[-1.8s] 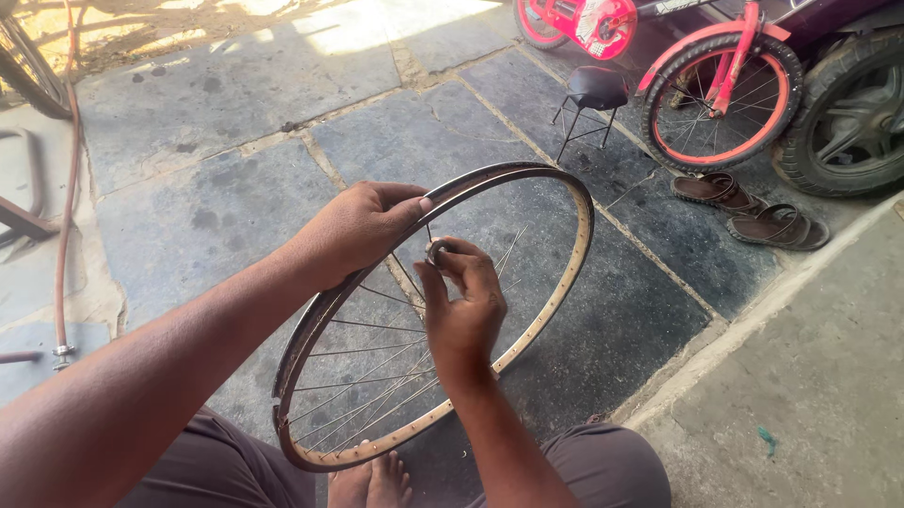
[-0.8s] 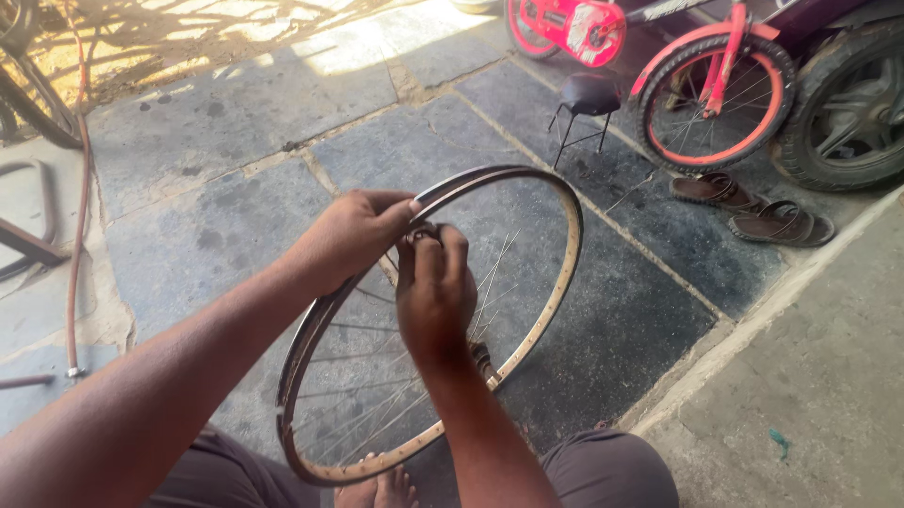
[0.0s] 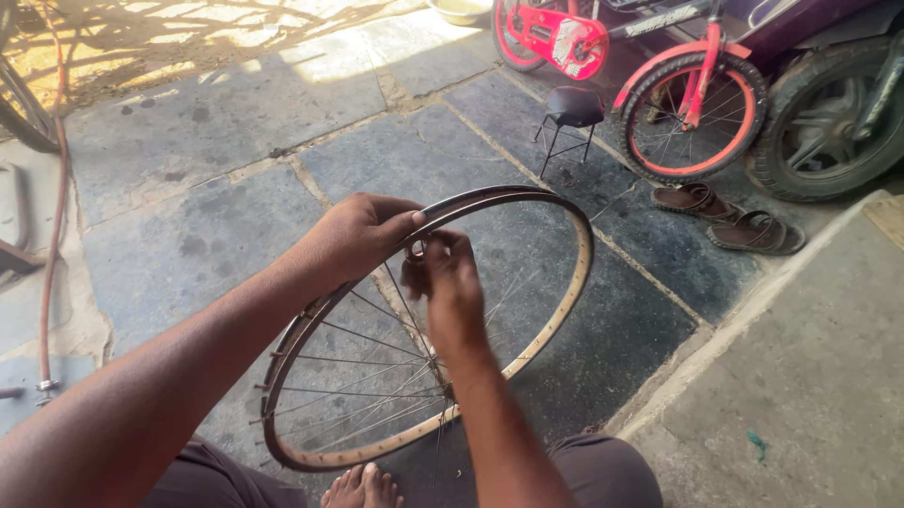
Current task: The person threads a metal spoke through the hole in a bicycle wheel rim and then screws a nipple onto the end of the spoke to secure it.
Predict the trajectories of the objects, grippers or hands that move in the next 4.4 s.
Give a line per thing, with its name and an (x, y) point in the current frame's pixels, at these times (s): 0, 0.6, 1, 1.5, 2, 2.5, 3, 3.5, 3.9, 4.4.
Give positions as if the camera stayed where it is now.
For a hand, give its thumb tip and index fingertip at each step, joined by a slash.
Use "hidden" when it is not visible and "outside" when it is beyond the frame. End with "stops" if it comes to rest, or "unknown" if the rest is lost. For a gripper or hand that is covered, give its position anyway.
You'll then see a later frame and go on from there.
spoked bicycle wheel rim: (427, 329) (438, 328) (448, 326) (441, 328) (447, 329) (452, 328) (452, 328) (455, 326) (450, 333) (450, 331)
round metal spoke wrench: (418, 248) (449, 253) (464, 254) (472, 254) (483, 261) (497, 257) stops
left hand: (423, 216)/(429, 218) (433, 229)/(456, 209) (451, 234)/(463, 220) (461, 236)/(476, 227) (476, 238)/(489, 226) (483, 231)/(494, 215) (488, 233)/(498, 220) (498, 230)/(508, 220) (497, 230)/(516, 215) (496, 230)/(508, 215)
right hand: (433, 236)/(424, 235) (461, 230)/(444, 237) (446, 260)/(464, 249) (489, 260)/(489, 241) (499, 249)/(468, 249) (510, 242)/(485, 241) (502, 249)/(485, 247) (491, 259)/(501, 242) (528, 242)/(511, 241) (517, 235)/(493, 236)

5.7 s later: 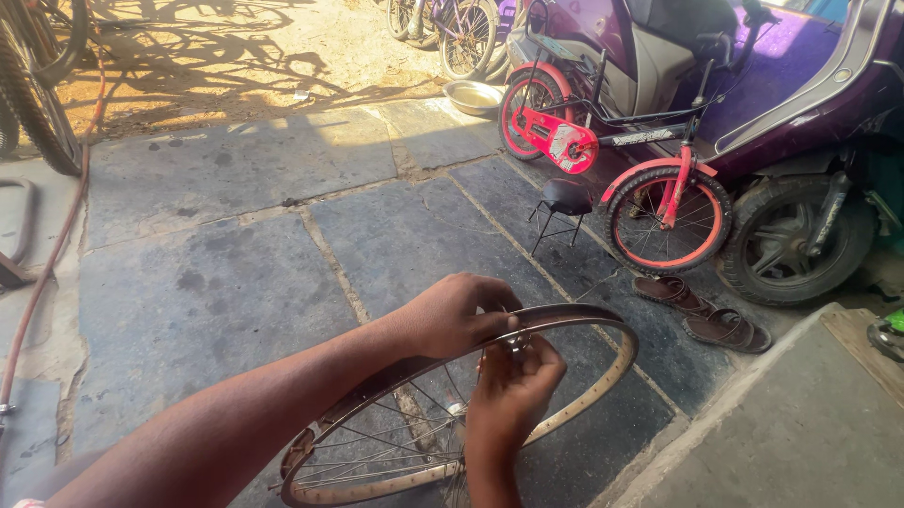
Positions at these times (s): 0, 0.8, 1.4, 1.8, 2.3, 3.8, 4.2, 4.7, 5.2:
right hand: (495, 345)/(525, 336) (491, 340)/(512, 329) (523, 343)/(523, 331) (529, 330)/(499, 332) (505, 335)/(510, 326) (519, 348)/(517, 334) (531, 341)/(509, 322) (532, 332)/(502, 320) (513, 327)/(500, 315)

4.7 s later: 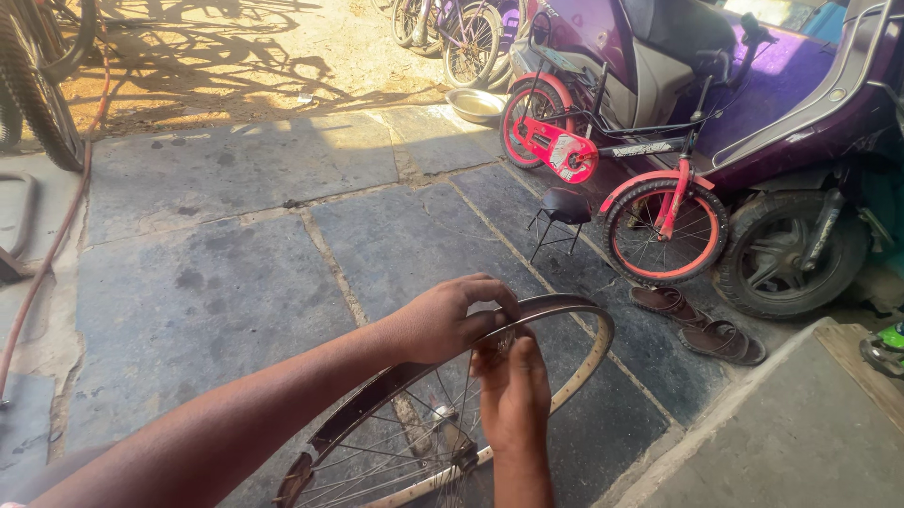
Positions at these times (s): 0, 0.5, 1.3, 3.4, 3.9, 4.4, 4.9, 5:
spoked bicycle wheel rim: (444, 411) (441, 417) (440, 420) (462, 401) (408, 410) (402, 428) stops
round metal spoke wrench: (504, 341) (497, 345) (559, 353) hidden (516, 442) (489, 367) (482, 358) (476, 359)
left hand: (502, 321)/(514, 312) (496, 330)/(511, 321) (490, 338)/(508, 329) (504, 331)/(514, 320) (477, 303)/(468, 295) (471, 306)/(484, 319) (466, 313)/(479, 315) (461, 307)/(476, 313)
right hand: (528, 340)/(498, 326) (510, 334)/(496, 322) (569, 356)/(576, 356) unknown

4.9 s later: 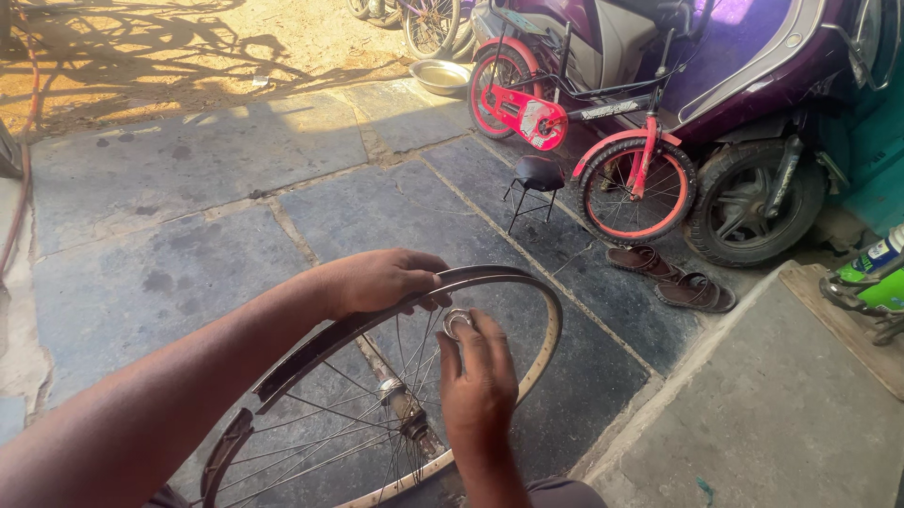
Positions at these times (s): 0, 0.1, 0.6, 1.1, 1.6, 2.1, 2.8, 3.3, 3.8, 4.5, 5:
round metal spoke wrench: (458, 323) (451, 325) (446, 326) (432, 309) (436, 305) (422, 299) (413, 292) (417, 304) (435, 304) (448, 312) (454, 311)
left hand: (437, 279)/(452, 280) (431, 274)/(449, 280) (430, 271)/(447, 272) (434, 276)/(449, 275) (429, 267)/(444, 276) (426, 269)/(440, 275) (422, 267)/(431, 281) (426, 275)/(440, 277) (440, 276)/(448, 272) (442, 290)/(460, 278) (444, 288)/(457, 278)
right hand: (440, 337)/(455, 325) (434, 338)/(452, 324) (429, 344)/(445, 328) (422, 323)/(431, 313) (416, 315)/(432, 303) (409, 308)/(423, 299) (409, 301)/(422, 290) (435, 292)/(428, 288) (446, 299)/(426, 304) (450, 295)/(434, 297) (460, 302)/(444, 304)

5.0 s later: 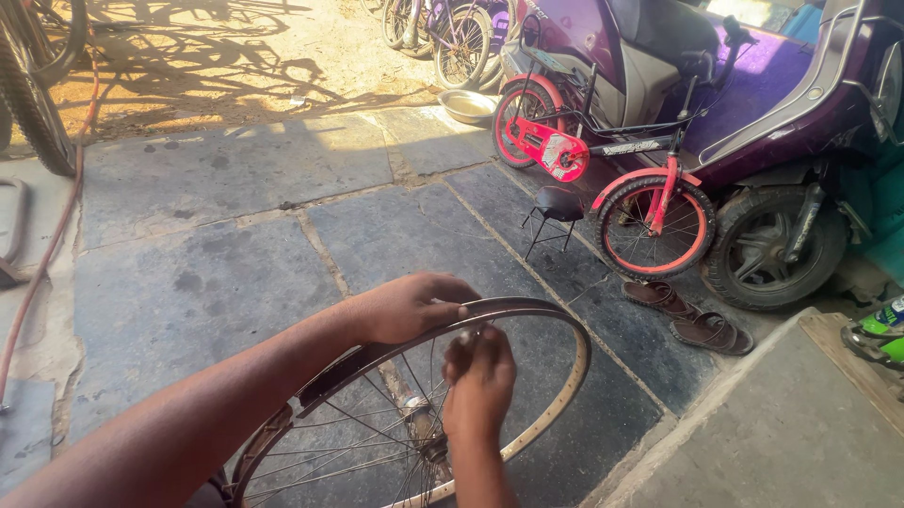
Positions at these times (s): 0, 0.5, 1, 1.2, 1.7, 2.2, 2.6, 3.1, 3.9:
left hand: (468, 312)/(480, 303) (470, 315)/(486, 303) (477, 316)/(492, 302) (473, 311)/(484, 297) (472, 310)/(480, 297) (471, 308)/(479, 295) (475, 310)/(487, 293) (480, 313)/(495, 295) (478, 312)/(503, 295)
right hand: (481, 326)/(465, 327) (481, 325)/(476, 327) (486, 324)/(478, 326) (487, 337)/(481, 328) (485, 335)/(479, 328) (485, 331)/(474, 325) (488, 331)/(485, 322) (497, 330)/(489, 325) (483, 334)/(476, 320)

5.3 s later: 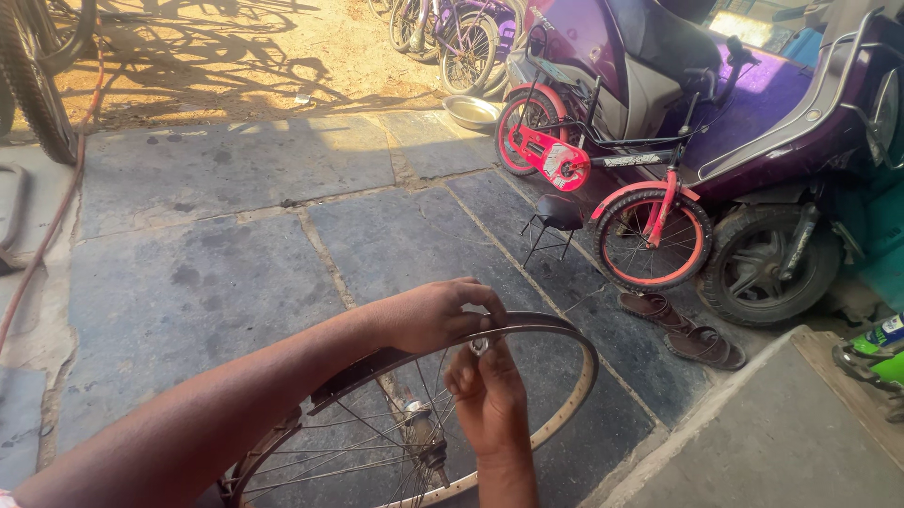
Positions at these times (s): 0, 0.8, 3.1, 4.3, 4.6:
spoked bicycle wheel rim: (414, 419) (415, 420) (406, 384) stops
round metal spoke wrench: (480, 344) hidden hidden (485, 367) (487, 350)
left hand: (490, 324)/(503, 320) (491, 342)/(492, 320) (475, 299)/(489, 289) (485, 296)/(473, 301) (476, 288)/(477, 288)
right hand: (496, 346)/(477, 336) (480, 352)/(463, 370) unknown

